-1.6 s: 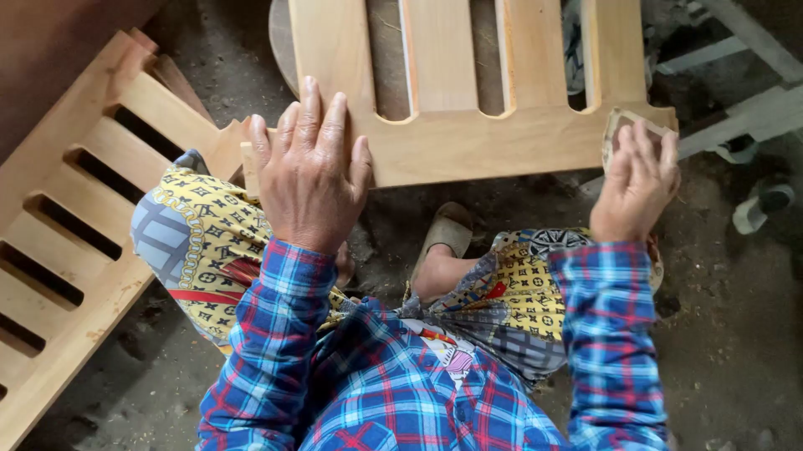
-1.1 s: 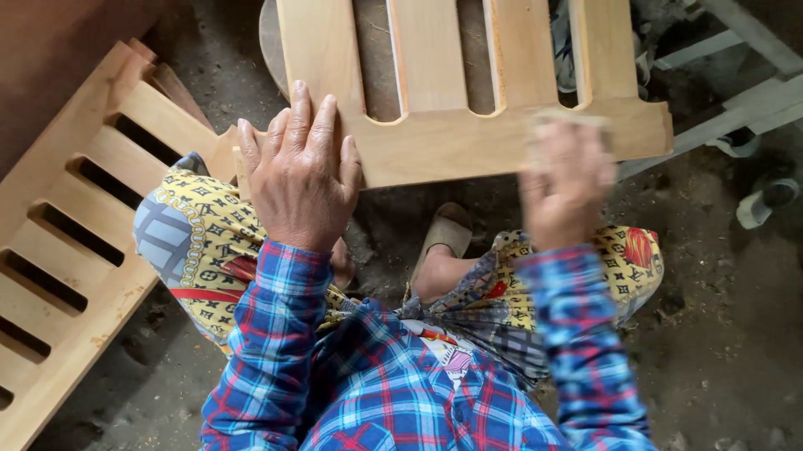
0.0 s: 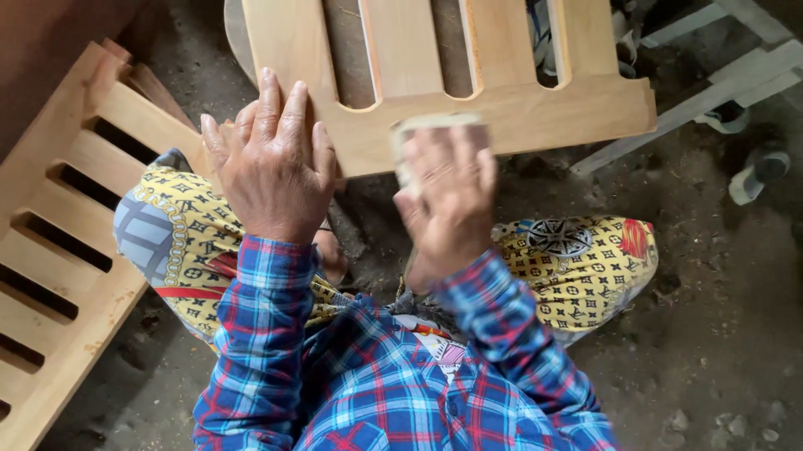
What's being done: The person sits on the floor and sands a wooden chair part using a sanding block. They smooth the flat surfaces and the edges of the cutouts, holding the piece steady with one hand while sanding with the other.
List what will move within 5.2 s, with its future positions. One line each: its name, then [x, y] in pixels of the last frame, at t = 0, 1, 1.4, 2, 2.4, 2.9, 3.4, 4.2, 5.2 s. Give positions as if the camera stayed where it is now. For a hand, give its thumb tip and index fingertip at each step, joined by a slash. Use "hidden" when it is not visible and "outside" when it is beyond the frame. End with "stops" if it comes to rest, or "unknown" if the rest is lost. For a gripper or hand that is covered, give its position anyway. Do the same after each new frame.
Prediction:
folded brown sandpaper pad: [439, 148] [620, 97] [391, 141] [626, 94] [609, 100] [409, 149] [469, 125] [415, 153] [594, 122]
short slotted wooden chair panel: [429, 28] [415, 21] [413, 22] [413, 22] [409, 19] [408, 25] [420, 28] [425, 39] [420, 35]
left hand: [319, 127]/[303, 87] [318, 130]/[297, 89] [308, 134]/[293, 91] [477, 211]/[442, 144] [416, 196]/[385, 136] [273, 143]/[251, 106] [280, 144]/[270, 108] [268, 141]/[267, 110] [271, 150]/[267, 116]
right hand: [398, 197]/[409, 142] [611, 113]/[623, 91] [370, 177]/[376, 137] [631, 106]/[635, 85] [612, 113]/[613, 80] [380, 205]/[385, 151] [445, 148]/[459, 105] [376, 197]/[383, 145] [575, 128]/[574, 103]

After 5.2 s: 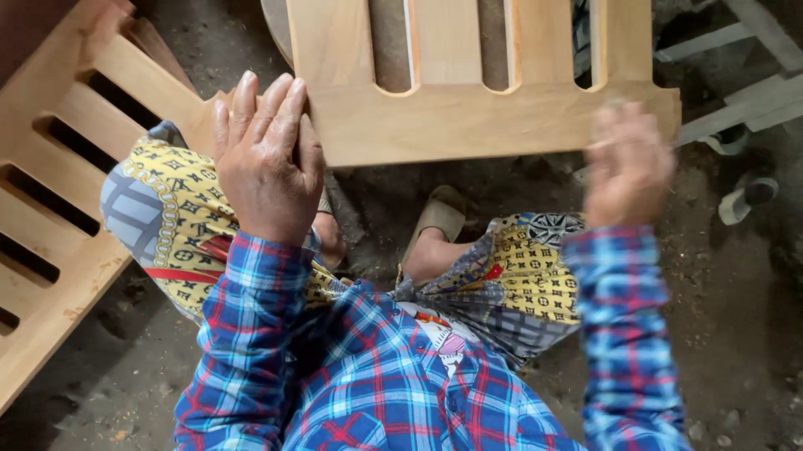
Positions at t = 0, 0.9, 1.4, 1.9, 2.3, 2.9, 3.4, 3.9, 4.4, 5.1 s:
folded brown sandpaper pad: [624, 125] [627, 122] [362, 143] [579, 102] [328, 141] [400, 130] [658, 92] [483, 127] [432, 113] [659, 99]
short slotted wooden chair panel: [470, 18] [456, 12] [448, 8] [413, 13] [410, 18] [435, 23] [451, 14] [462, 14] [434, 20] [454, 16]
left hand: [303, 120]/[303, 85] [306, 123]/[300, 86] [304, 128]/[293, 85] [270, 133]/[217, 55] [253, 160]/[189, 58] [302, 155]/[227, 56] [335, 142]/[241, 48] [334, 143]/[248, 51] [179, 151]/[169, 45] [245, 149]/[201, 44]
right hand: [604, 130]/[606, 105] [612, 138]/[610, 116] [323, 205]/[325, 149] [556, 121]/[566, 93] [295, 208]/[295, 148] [356, 170]/[364, 132] [654, 100]/[652, 89] [449, 151]/[451, 128] [390, 145]/[400, 106] [645, 112]/[651, 95]

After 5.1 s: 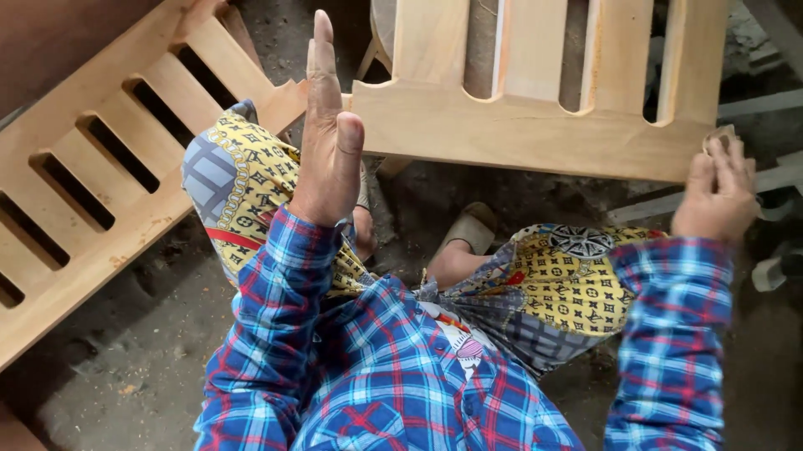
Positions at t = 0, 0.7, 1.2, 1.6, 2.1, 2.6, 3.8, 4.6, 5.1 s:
folded brown sandpaper pad: [720, 145] [724, 156] [490, 152] [717, 137] [400, 114] [741, 151] [712, 161] [596, 137] [519, 103]
short slotted wooden chair panel: [557, 31] [561, 36] [553, 35] [554, 31] [560, 35] [563, 37] [541, 15] [580, 44] [580, 44]
left hand: [348, 121]/[321, 26] [420, 107]/[401, 59] [418, 111]/[398, 60] [415, 114]/[381, 47] [346, 103]/[320, 32] [430, 121]/[396, 54] [348, 58]/[360, 30] [444, 142]/[433, 118] [515, 53]/[527, 41]
right hand: [704, 156]/[712, 140] [701, 159]/[697, 150] [438, 191]/[454, 149] [692, 144]/[711, 129] [340, 167]/[347, 105] [734, 162]/[734, 149] [684, 173]/[700, 158] [627, 137]/[653, 105] [554, 138]/[591, 90]

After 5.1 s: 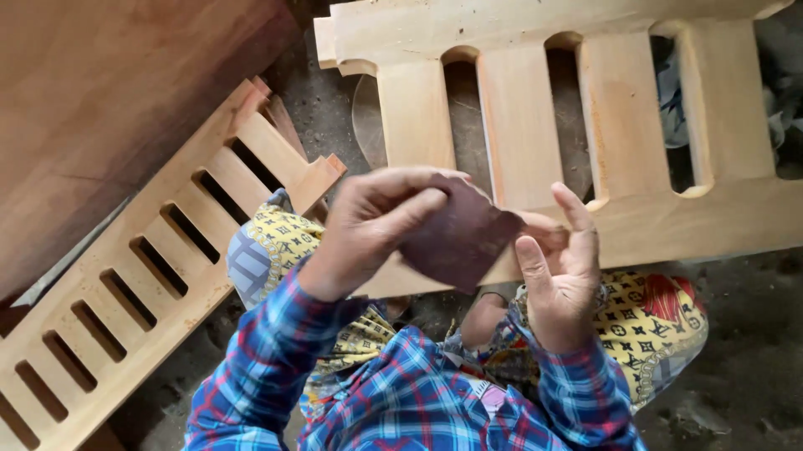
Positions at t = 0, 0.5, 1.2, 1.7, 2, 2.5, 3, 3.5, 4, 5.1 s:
folded brown sandpaper pad: [459, 233] [399, 164] [448, 193] [455, 191] [452, 105] [440, 210] [429, 209] [424, 102] [401, 152] [398, 90]
left hand: [448, 190]/[462, 175] [433, 207]/[448, 179] [465, 231]/[481, 221] [479, 237]/[488, 223] [456, 126]/[479, 132] [454, 242]/[478, 216] [438, 238]/[468, 200] [445, 129]/[470, 92] [415, 180]/[438, 151] [418, 108]/[436, 79]
right hand: [523, 241]/[560, 188] [473, 226]/[481, 205] [541, 252]/[525, 238] [551, 255]/[541, 226] [553, 258]/[544, 229] [526, 242]/[506, 226] [513, 244]/[492, 222] [506, 242]/[493, 229] [503, 244]/[490, 227] [451, 308]/[472, 219]

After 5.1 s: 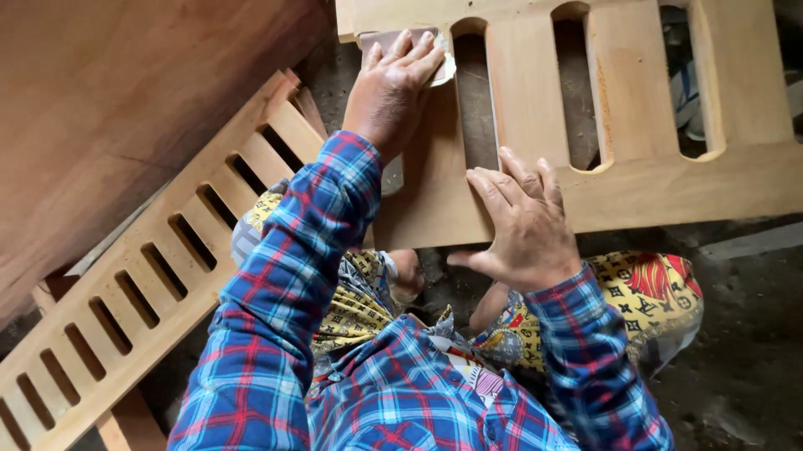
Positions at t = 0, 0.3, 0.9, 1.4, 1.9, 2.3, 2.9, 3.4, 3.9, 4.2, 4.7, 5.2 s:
folded brown sandpaper pad: [406, 58] [392, 70] [411, 150] [428, 135] [447, 59] [442, 158] [446, 168] [416, 51] [411, 145] [422, 61] [396, 112] [408, 196]
short slotted wooden chair panel: [562, 90] [550, 89] [557, 87] [559, 90] [561, 91] [565, 95] [563, 93] [559, 94] [555, 95] [557, 94] [547, 97] [542, 100]
left hand: [425, 74]/[442, 47] [419, 83]/[428, 58] [432, 168]/[451, 147] [391, 150]/[460, 131] [479, 77]/[480, 70] [454, 186]/[475, 175] [455, 196]/[479, 177] [431, 65]/[448, 47] [399, 161]/[440, 147] [439, 80]/[452, 52] [383, 131]/[426, 104] [427, 219]/[449, 200]
right hand: [451, 263]/[472, 175] [443, 231]/[460, 169] [556, 177]/[562, 153] [552, 158]/[560, 131] [553, 162]/[555, 146] [556, 164]/[556, 150] [553, 168]/[553, 164] [557, 165]/[556, 160] [550, 166]/[551, 168] [555, 168]/[557, 169] [545, 171]/[549, 167] [527, 183]/[535, 158]

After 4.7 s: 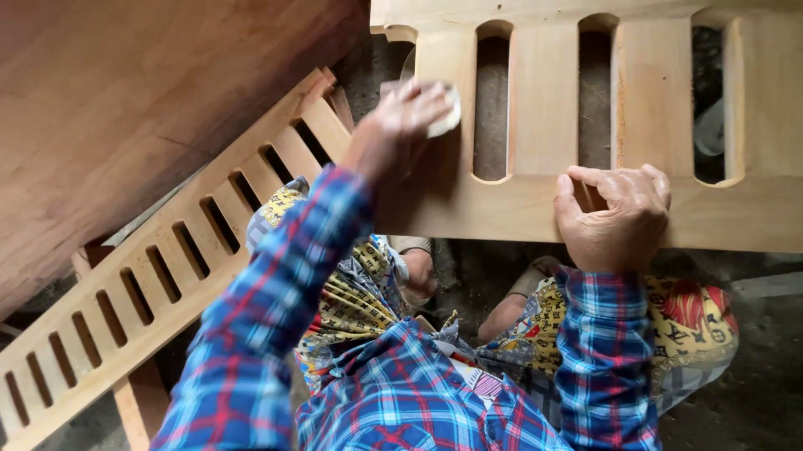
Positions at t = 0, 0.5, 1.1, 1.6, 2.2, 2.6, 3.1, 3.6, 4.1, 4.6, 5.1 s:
folded brown sandpaper pad: [420, 108] [423, 191] [573, 197] [499, 149] [513, 70] [510, 127] [544, 88] [572, 52] [492, 146] [498, 74] [492, 116]
short slotted wooden chair panel: [575, 103] [569, 105] [484, 119] [507, 98] [518, 84] [512, 79] [501, 81] [497, 82] stops
left hand: [406, 126]/[450, 101] [440, 216]/[464, 199] [443, 219]/[442, 191] [475, 254]/[468, 198] [475, 243]/[474, 197] [468, 231]/[472, 196] [457, 229]/[469, 197] [453, 225]/[470, 196] [457, 221]/[470, 198] stops
right hand: [566, 178]/[571, 175] [546, 189]/[557, 164] [560, 200]/[576, 203] [486, 179]/[483, 144] [503, 95]/[497, 71] [503, 149]/[498, 127] [533, 106]/[537, 83] [561, 62]/[570, 41] [488, 179]/[470, 153] [483, 103]/[481, 87] [491, 134]/[483, 115]

